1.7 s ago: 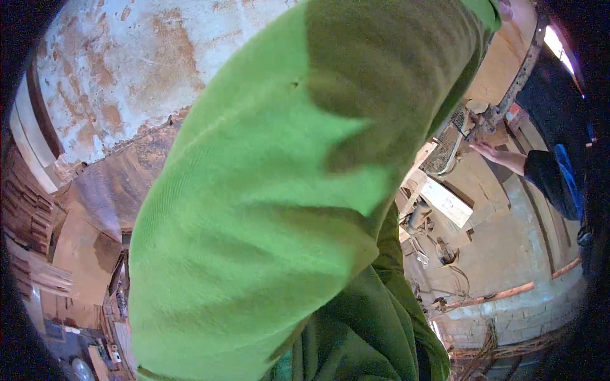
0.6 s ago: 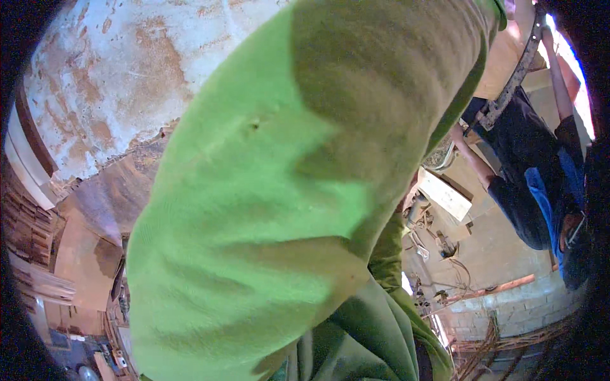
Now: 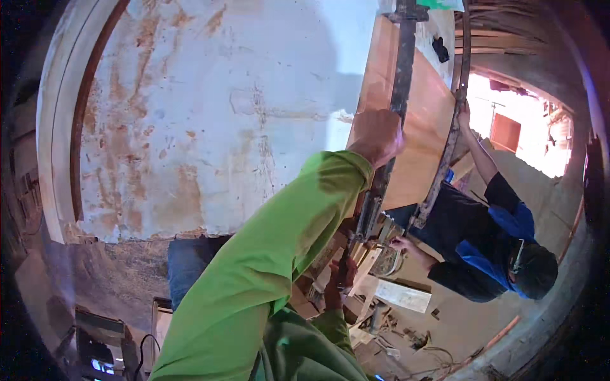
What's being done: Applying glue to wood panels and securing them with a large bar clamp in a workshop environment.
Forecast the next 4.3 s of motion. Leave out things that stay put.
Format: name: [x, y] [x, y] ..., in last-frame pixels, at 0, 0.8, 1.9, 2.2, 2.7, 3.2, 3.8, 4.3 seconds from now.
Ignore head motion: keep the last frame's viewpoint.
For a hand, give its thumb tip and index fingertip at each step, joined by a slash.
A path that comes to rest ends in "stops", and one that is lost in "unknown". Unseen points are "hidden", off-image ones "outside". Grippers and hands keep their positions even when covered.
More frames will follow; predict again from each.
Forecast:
long metal bar clamp: [393, 133] [376, 161] hidden hidden hidden hidden [368, 207] [364, 219]
left hand: [400, 130]/[388, 131] [393, 138]/[380, 136] [397, 134]/[394, 128] [397, 134]/[393, 129] [395, 137]/[390, 132] [393, 143]/[386, 139] [355, 133]/[348, 132] [348, 133]/[342, 133]
right hand: [336, 263]/[348, 256] [333, 267]/[335, 259] [349, 253]/[341, 249] [341, 245]/[333, 237] [335, 254]/[329, 248] [330, 264]/[343, 253] [322, 260]/[339, 253] [327, 258]/[343, 256]

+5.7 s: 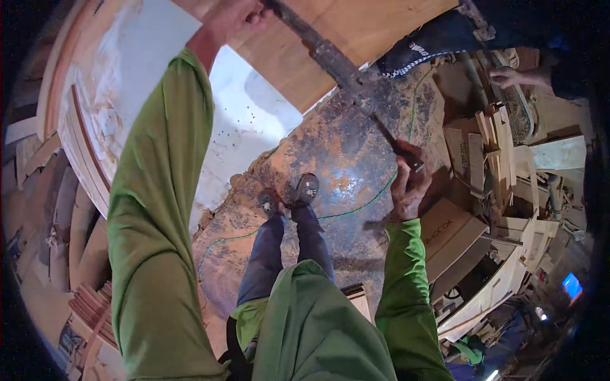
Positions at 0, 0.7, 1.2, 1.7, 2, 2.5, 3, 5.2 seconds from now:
long metal bar clamp: [305, 33] [290, 26] [278, 19] [287, 28] [285, 31] [283, 30] [279, 26] [280, 7]
left hand: outside/[269, 4] outside/[270, 3] outside/[263, 0] [274, 4]/[269, 8] [271, 5]/[268, 11] [243, 20]/[230, 12] [238, 49]/[226, 23] [206, 239]/[206, 228]
right hand: [403, 156]/[403, 146] [405, 138]/[407, 153] [404, 143]/[409, 155] [406, 149]/[409, 157] [402, 140]/[407, 145] [406, 137]/[395, 143] [401, 134]/[398, 141] [367, 226]/[364, 226]

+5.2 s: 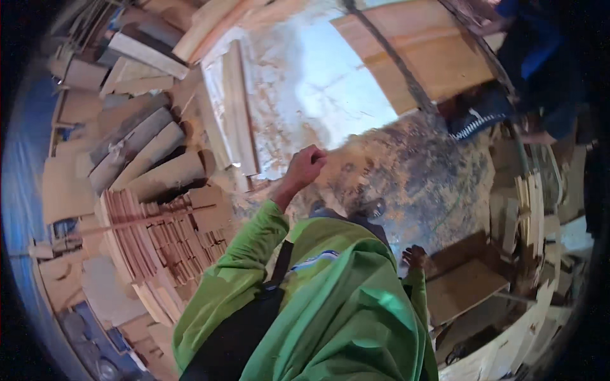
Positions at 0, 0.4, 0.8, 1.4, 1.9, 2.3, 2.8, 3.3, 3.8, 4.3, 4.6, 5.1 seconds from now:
long metal bar clamp: [398, 65] [398, 65] [398, 65] [398, 65] [398, 65] [392, 70] [390, 78] [390, 74] [390, 78] [384, 76] [389, 75] [373, 80]
left hand: [318, 158]/[317, 157] [246, 160]/[241, 155] [257, 161]/[240, 148] [256, 159]/[243, 148] [312, 126]/[305, 126] [394, 70]/[380, 67] [392, 72]/[386, 74] [399, 80]/[389, 76] [399, 79]/[387, 71] [396, 75]/[391, 78] [396, 75]/[391, 77] [379, 75]/[375, 73]
right hand: [407, 241]/[405, 242] [382, 258]/[380, 259] [361, 265]/[361, 265] [376, 251]/[374, 253] [433, 192]/[433, 190] [445, 156]/[456, 150] [449, 149]/[439, 151] [439, 155]/[446, 158] [437, 163]/[451, 166] [440, 163]/[450, 161] [442, 154]/[450, 155] [396, 240]/[397, 244]

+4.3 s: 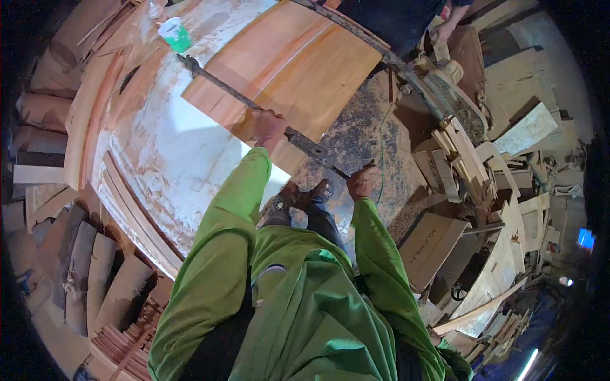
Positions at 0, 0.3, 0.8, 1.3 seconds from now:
left hand: [284, 115]/[280, 118] [283, 115]/[279, 118] [267, 115]/[262, 113] [273, 118]/[275, 114]
right hand: [361, 178]/[370, 170] [359, 173]/[367, 170] [348, 256]/[351, 258] [339, 270]/[336, 272]

